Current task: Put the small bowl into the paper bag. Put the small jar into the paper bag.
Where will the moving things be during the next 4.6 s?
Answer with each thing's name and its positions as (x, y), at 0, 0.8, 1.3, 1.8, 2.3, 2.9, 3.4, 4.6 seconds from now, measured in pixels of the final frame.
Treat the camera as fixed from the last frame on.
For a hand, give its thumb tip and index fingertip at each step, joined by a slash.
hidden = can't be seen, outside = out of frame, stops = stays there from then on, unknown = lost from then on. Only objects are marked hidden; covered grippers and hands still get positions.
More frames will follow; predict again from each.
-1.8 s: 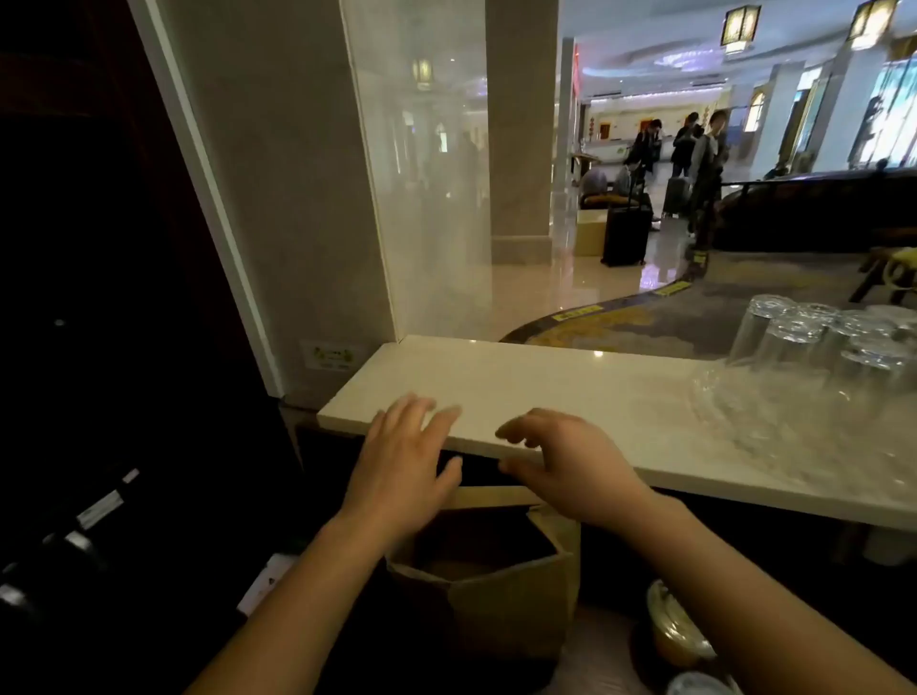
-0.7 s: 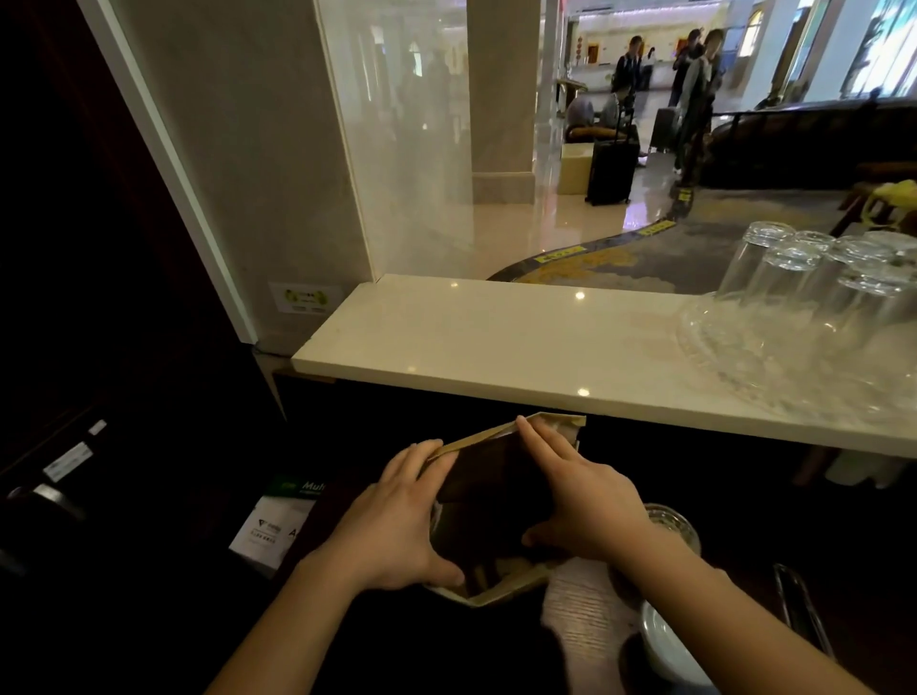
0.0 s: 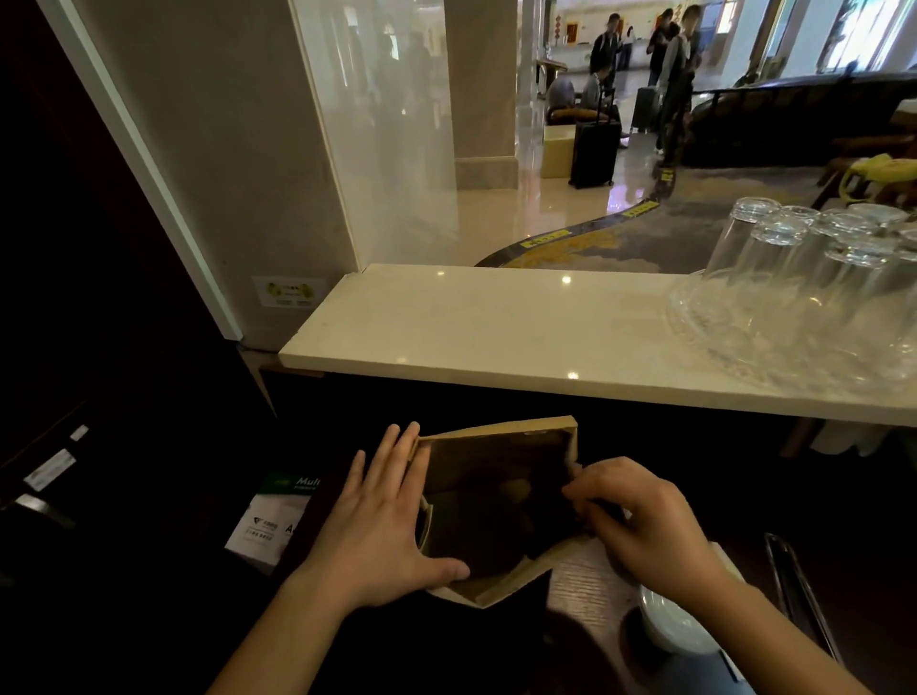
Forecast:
small white lidded bowl: (681, 618) (674, 600) (570, 481) (458, 506) hidden hidden hidden (460, 525)
left hand: (467, 566)/(422, 433) (464, 579)/(414, 430) (467, 574)/(417, 428) (467, 575)/(423, 429) (471, 584)/(430, 436) (464, 573)/(418, 432) (457, 569)/(407, 428) (456, 584)/(410, 432)
right hand: (583, 505)/(568, 495) (643, 626)/(658, 541) (564, 523)/(557, 401) (462, 545)/(448, 464) (448, 526)/(433, 480) (444, 535)/(432, 486) (443, 554)/(432, 493) (628, 538)/(641, 474)

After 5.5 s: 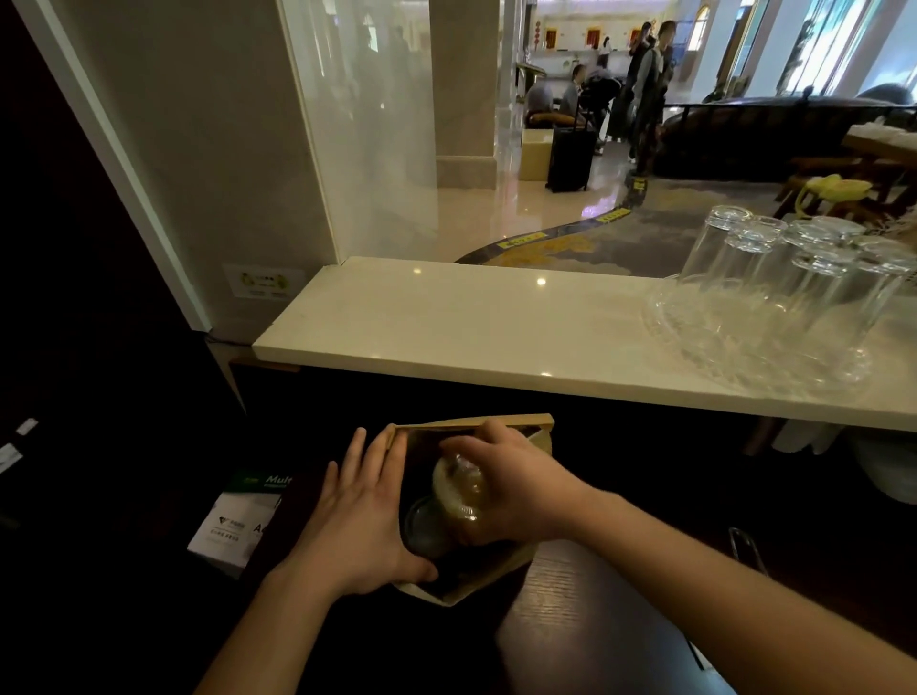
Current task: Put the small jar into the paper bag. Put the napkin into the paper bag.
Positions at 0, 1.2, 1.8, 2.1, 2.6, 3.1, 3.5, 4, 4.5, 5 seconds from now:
brown paper bag: (470, 512) (504, 504) (504, 506) (499, 506) (489, 499) (491, 502) (491, 503) (492, 501) (482, 505) (478, 498)
small amber jar with clear lid: (464, 490) (501, 506) (500, 507) (502, 508) (505, 511) (505, 511) (505, 511) (505, 511) (505, 511) hidden
folded pale napkin: (699, 655) (699, 655) (699, 655) (699, 655) (699, 655) (702, 603) (687, 577) (654, 470) (531, 444) (458, 512)
left hand: (439, 570)/(399, 422) (489, 568)/(435, 416) (482, 564)/(428, 414) (478, 565)/(429, 416) (480, 565)/(419, 413) (486, 569)/(421, 416) (482, 569)/(422, 417) (482, 567)/(421, 414) (465, 559)/(409, 412) (464, 556)/(407, 415)
right hand: (460, 529)/(442, 434) (485, 510)/(484, 464) (489, 518)/(483, 474) (474, 502)/(469, 473) (612, 488)/(616, 477) (697, 581)/(714, 591) (679, 565)/(691, 567) (645, 470)/(663, 475) (521, 433)/(521, 421) (454, 492)/(442, 476)

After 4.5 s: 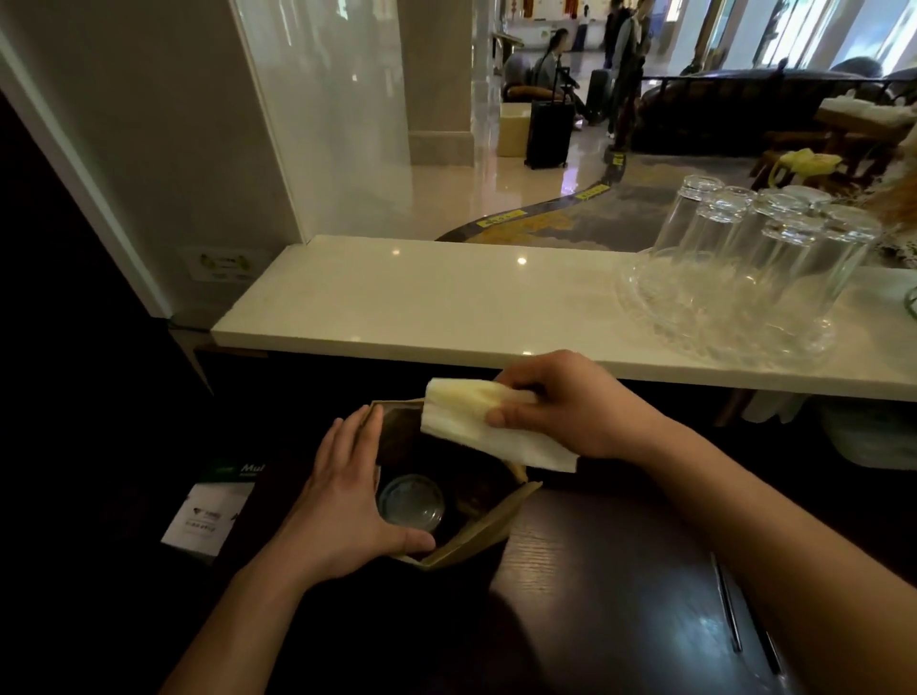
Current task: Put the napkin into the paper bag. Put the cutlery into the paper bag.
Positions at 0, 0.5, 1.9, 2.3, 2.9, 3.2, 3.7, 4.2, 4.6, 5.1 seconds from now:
folded pale napkin: (494, 424) (430, 495) (438, 490) stops
dark wrapped cutlery: (741, 606) (741, 606) (741, 606) (741, 606) (733, 577) (706, 553) (642, 330) (444, 446) (426, 466) (419, 483)
left hand: (434, 543)/(375, 396) (434, 539)/(372, 398) (449, 525)/(378, 394) (457, 532)/(386, 395) (467, 538)/(391, 395) (467, 534)/(387, 395) (463, 531)/(388, 394) (446, 533)/(365, 400) stops
right hand: (487, 413)/(488, 400) (426, 474)/(414, 459) (478, 423)/(469, 405) (662, 514)/(669, 498) (735, 575)/(731, 568) (684, 543)/(699, 548) (616, 348)/(616, 331) (466, 452)/(438, 441) (463, 456)/(451, 451) (452, 471)/(443, 461)

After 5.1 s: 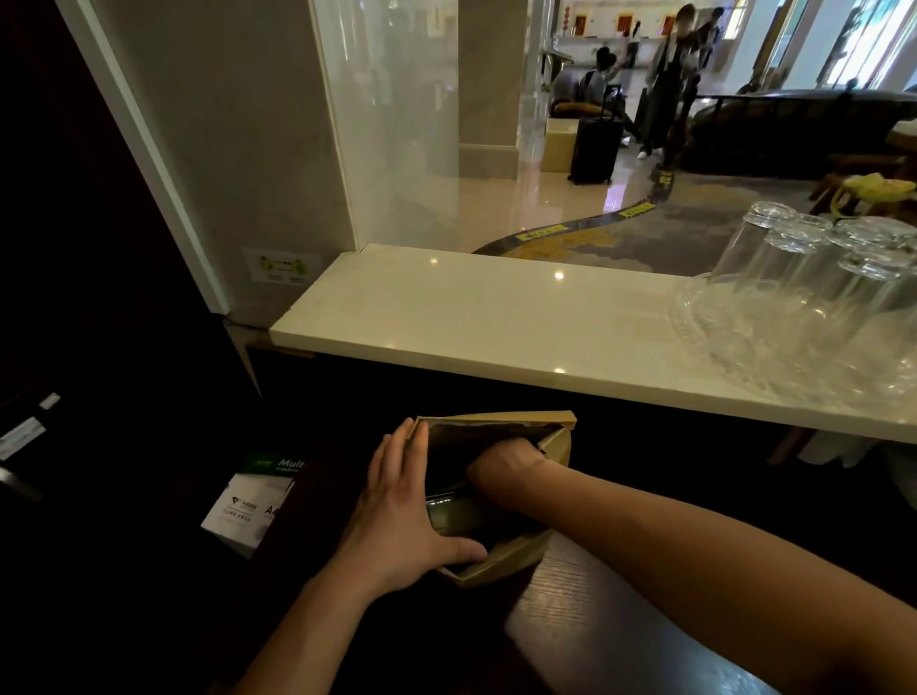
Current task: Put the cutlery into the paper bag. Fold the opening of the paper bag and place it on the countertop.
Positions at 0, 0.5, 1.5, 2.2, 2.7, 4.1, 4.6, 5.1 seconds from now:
left hand: (484, 544)/(418, 412) (485, 539)/(420, 409) (421, 573)/(400, 505) (412, 487)/(406, 496) (418, 465)/(389, 413) (419, 465)/(416, 450) (424, 439)/(425, 428) (419, 447)/(419, 436)
right hand: (490, 486)/(482, 475) (490, 474)/(479, 468) (635, 496)/(620, 467) (563, 483)/(559, 480) (562, 464)/(574, 427) (552, 445)/(549, 429) (562, 432)/(552, 434) (569, 435)/(567, 412)

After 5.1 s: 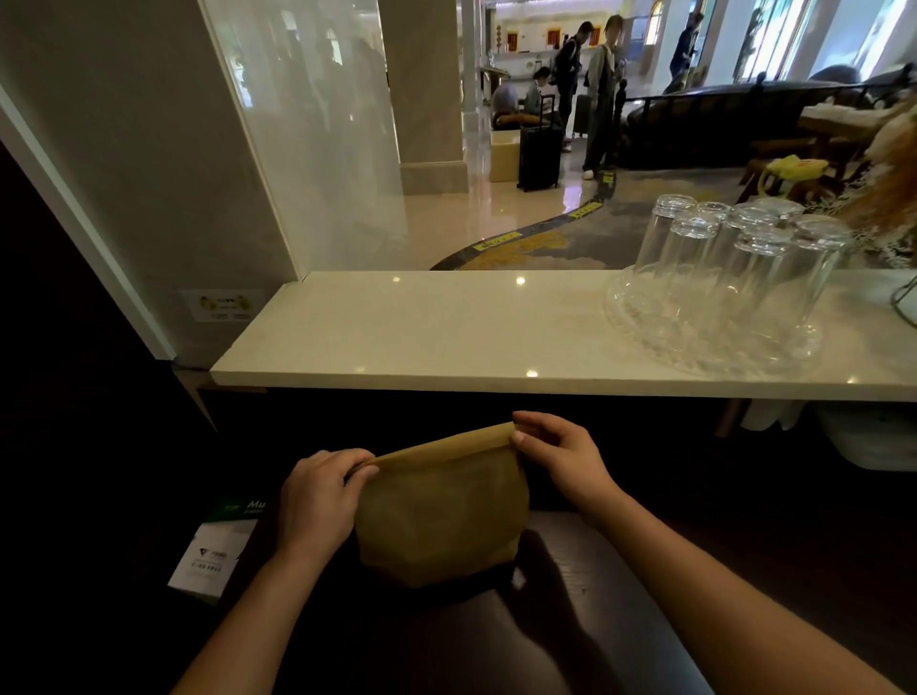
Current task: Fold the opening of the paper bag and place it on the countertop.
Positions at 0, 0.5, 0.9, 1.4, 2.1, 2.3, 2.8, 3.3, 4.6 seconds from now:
left hand: (371, 469)/(370, 458) (449, 440)/(437, 425) (494, 423)/(487, 425) (417, 445)/(413, 445) (376, 461)/(380, 457) (374, 460)/(375, 464) (364, 468)/(366, 463) (449, 432)/(447, 428) (342, 410)/(347, 380)
right hand: (515, 436)/(512, 413) (506, 430)/(506, 432) (509, 437)/(509, 436) (505, 438)/(503, 434) (410, 457)/(403, 434) (379, 457)/(390, 456) (463, 441)/(470, 437) (493, 439)/(497, 438) (457, 441)/(451, 446)

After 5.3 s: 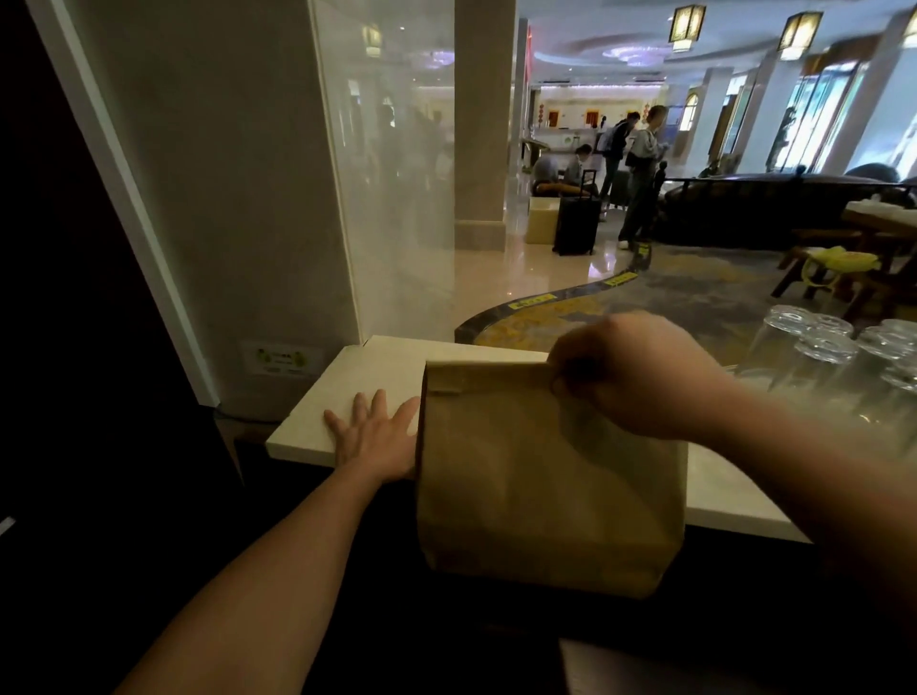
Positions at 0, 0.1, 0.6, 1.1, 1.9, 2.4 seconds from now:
brown paper bag: (550, 477) (543, 446) (542, 370) (546, 357) (540, 364) (543, 365)
left hand: (428, 441)/(409, 399) (423, 444)/(403, 396) (435, 420)/(411, 397) stops
right hand: (562, 376)/(540, 371) (560, 347)/(540, 341) (554, 280)/(538, 275) (560, 277)/(547, 270) (538, 291)/(530, 281) (533, 306)/(522, 251)

